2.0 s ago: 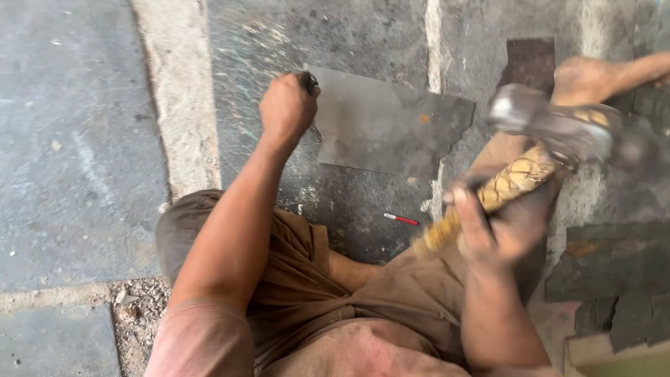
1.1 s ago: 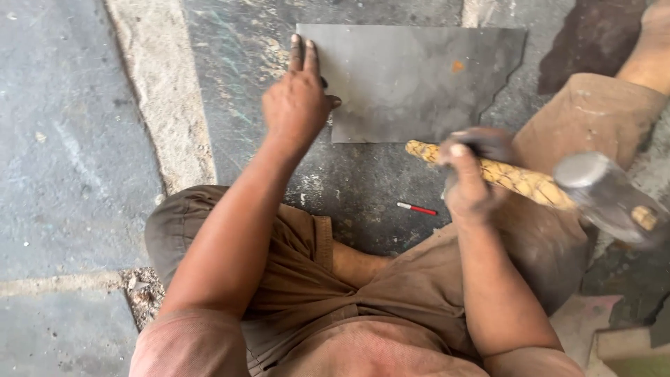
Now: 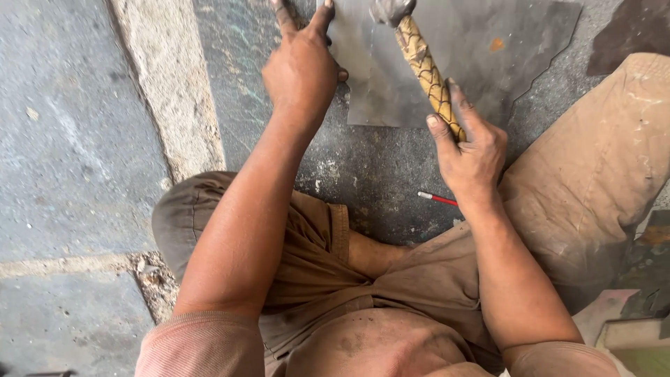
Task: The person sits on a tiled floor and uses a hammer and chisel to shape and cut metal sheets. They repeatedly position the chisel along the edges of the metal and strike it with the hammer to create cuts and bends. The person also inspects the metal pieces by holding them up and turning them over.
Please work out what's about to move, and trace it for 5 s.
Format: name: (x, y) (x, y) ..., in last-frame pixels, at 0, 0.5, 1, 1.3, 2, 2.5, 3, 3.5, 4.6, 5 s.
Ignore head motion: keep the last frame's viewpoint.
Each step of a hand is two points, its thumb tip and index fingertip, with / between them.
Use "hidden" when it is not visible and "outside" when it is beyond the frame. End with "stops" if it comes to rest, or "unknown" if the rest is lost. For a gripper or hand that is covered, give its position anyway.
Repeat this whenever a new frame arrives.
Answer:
ball-peen hammer with yellow patterned handle: (426, 71) (413, 86) (414, 97) (413, 99) (420, 115) (430, 134) (433, 130) (429, 157) (424, 90) (428, 81)
left hand: (335, 71)/(327, 5) (335, 76)/(325, 3) (336, 68)/(328, 3) (337, 74)/(328, 5) (345, 71)/(336, 2) (349, 68)/outside (352, 71)/(345, 4) (346, 74)/(338, 10) (333, 66)/(316, 26) (338, 71)/(319, 27)
right hand: (425, 119)/(449, 84) (422, 131)/(443, 98) (422, 140)/(444, 106) (422, 145)/(443, 114) (427, 156)/(448, 124) (437, 169)/(455, 141) (442, 169)/(461, 139) (441, 183)/(454, 157) (430, 132)/(477, 104) (435, 120)/(480, 96)

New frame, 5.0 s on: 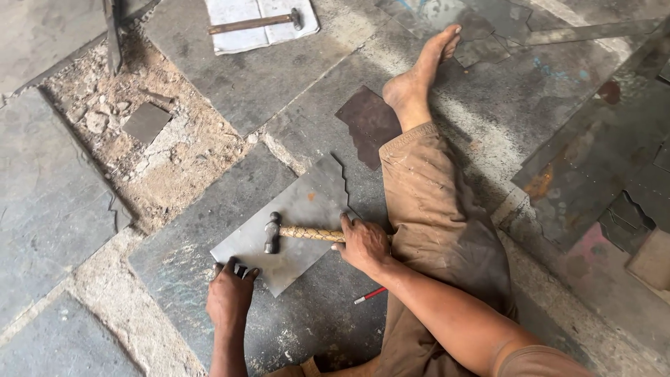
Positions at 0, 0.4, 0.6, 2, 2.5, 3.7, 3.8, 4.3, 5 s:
ball-peen hammer with yellow patterned handle: (311, 234) (310, 234) (310, 234) (315, 230) (318, 228) (315, 225) (314, 230) (360, 230) (314, 237)
dark steel chisel: (241, 271) (244, 272) (243, 271) (280, 275) (219, 261) (239, 250) (239, 250) (252, 244) (245, 250)
left hand: (258, 272)/(236, 260) (261, 272)/(232, 258) (262, 271)/(233, 259) (294, 281)/(284, 263) (219, 249)/(231, 266) (251, 251)/(239, 247) (250, 251)/(240, 247) (257, 249)/(242, 237) (254, 255)/(242, 246)
right hand: (337, 246)/(346, 215) (333, 252)/(345, 217) (332, 253)/(344, 216) (333, 251)/(345, 218) (345, 246)/(350, 221) (329, 262)/(330, 242) (328, 265)/(326, 242) (328, 275)/(332, 258) (336, 269)/(331, 241)

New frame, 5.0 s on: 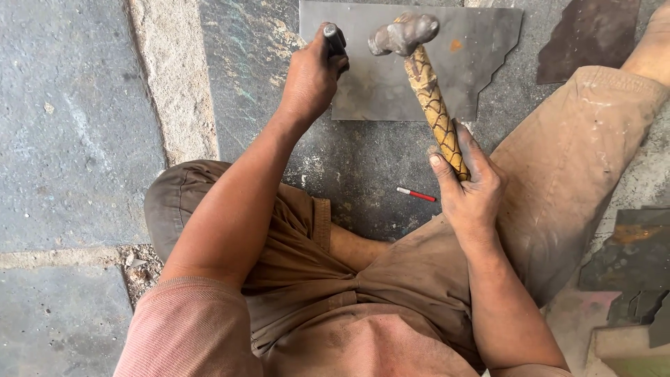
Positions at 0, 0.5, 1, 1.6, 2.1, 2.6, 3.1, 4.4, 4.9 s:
grey metal sheet with stepped edges: (406, 62) (406, 62) (406, 62) (401, 59) (396, 54) (312, 60) (305, 56) stops
ball-peen hammer with yellow patterned handle: (431, 99) (594, 187) (420, 86) (395, 182) (395, 182) (396, 174) (413, 143) (407, 99) (409, 111)
dark steel chisel: (335, 41) (338, 42) (350, 51) (292, 18) (275, 12) outside (334, 67) (373, 163) (374, 160)
left hand: (340, 57)/(335, 33) (343, 60)/(336, 29) (348, 57)/(351, 26) (308, 27)/(295, 37) (313, 12)/(296, 22) outside (336, 73)/(318, 81) (357, 158)/(346, 163) (358, 154)/(346, 163)
right hand: (434, 155)/(458, 124) (507, 192)/(561, 158) (429, 144)/(450, 109) (452, 128)/(478, 116) (435, 121)/(473, 110) (391, 187)/(409, 151) (406, 156)/(425, 133) (413, 128)/(429, 89) (415, 140)/(428, 101)

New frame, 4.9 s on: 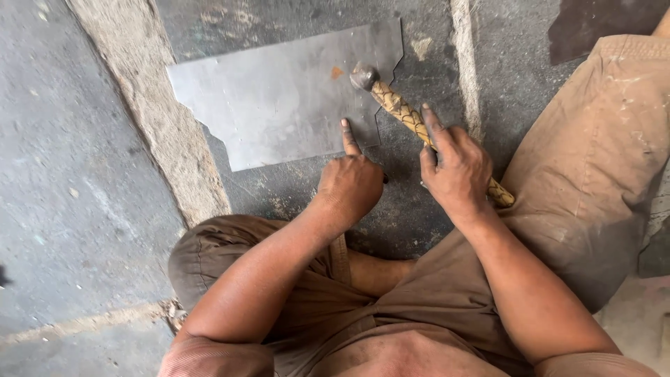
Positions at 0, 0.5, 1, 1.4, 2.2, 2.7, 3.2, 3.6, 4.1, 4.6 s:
ball-peen hammer with yellow patterned handle: (411, 119) (416, 128) (420, 135) (423, 149) (432, 139) (456, 97) (466, 109) (537, 127) (438, 116) (479, 117)
dark steel chisel: (383, 178) (383, 176) (384, 175) (384, 174) (302, 60) (334, 80) (330, 75) (349, 76) (346, 68) (347, 67)
left hand: (365, 175)/(355, 185) (364, 172)/(355, 185) (363, 166)/(353, 177) (365, 171)/(356, 183) (313, 59)/(314, 56) (348, 82)/(341, 74) (346, 80)/(342, 73) (354, 80)/(350, 67) (354, 78)/(346, 71) (356, 80)/(347, 78)
right hand: (423, 148)/(428, 109) (428, 154)/(433, 117) (434, 160)/(437, 126) (432, 168)/(434, 135) (441, 159)/(455, 139) (460, 141)/(465, 139) (464, 149)/(471, 151) (510, 158)/(518, 149) (449, 151)/(471, 117) (478, 156)/(491, 134)

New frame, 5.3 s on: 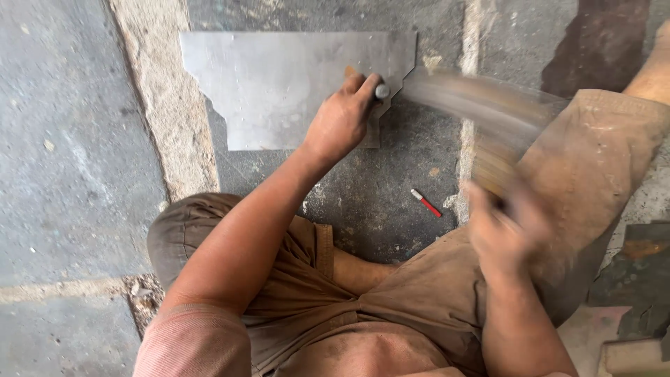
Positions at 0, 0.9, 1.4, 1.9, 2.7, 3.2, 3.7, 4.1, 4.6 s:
grey metal sheet with stepped edges: (299, 88) (299, 88) (305, 83) (318, 84) (411, 217) (397, 223) (377, 228) (392, 242) (389, 212)
ball-peen hammer with yellow patterned handle: (497, 168) (477, 106) (506, 141) stops
dark steel chisel: (380, 92) (393, 198) hidden hidden hidden hidden hidden hidden hidden
left hand: (370, 102)/(374, 82) (341, 77)/(341, 75) (234, 36)/(186, 28) (155, 15)/(189, 22) (195, 173)/(262, 165) (153, 200)/(218, 176) (254, 154)/(215, 131) (316, 194)/(245, 123) (254, 142)/(237, 124)
right hand: (461, 180)/(489, 151) (472, 130)/(479, 123) (361, 169)/(365, 130) (448, 104)/(432, 110) (600, 142)/(549, 141) (566, 169)/(510, 146) (504, 292)/(468, 251) (511, 309)/(474, 260) (527, 306)/(490, 250)

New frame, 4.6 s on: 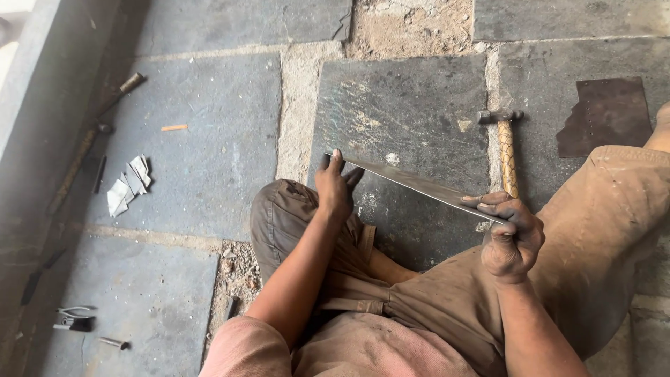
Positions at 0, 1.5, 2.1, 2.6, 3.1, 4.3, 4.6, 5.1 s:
grey metal sheet with stepped edges: (414, 184) (422, 184) (422, 186) (412, 189) (427, 181) (443, 173) (455, 179) (470, 180)
left hand: (336, 152)/(328, 153) (366, 161)/(332, 150) (359, 150)/(336, 150) (398, 185)/(356, 159) (364, 157)/(345, 154) (354, 154)/(344, 139) (342, 155)/(349, 147) (354, 149)/(369, 147)
right hand: (503, 230)/(485, 212) (531, 229)/(500, 209) (519, 231)/(497, 214) (509, 225)/(491, 220) (541, 222)/(515, 212) (606, 208)/(553, 186) (600, 209)/(585, 210) (642, 195)/(611, 186)

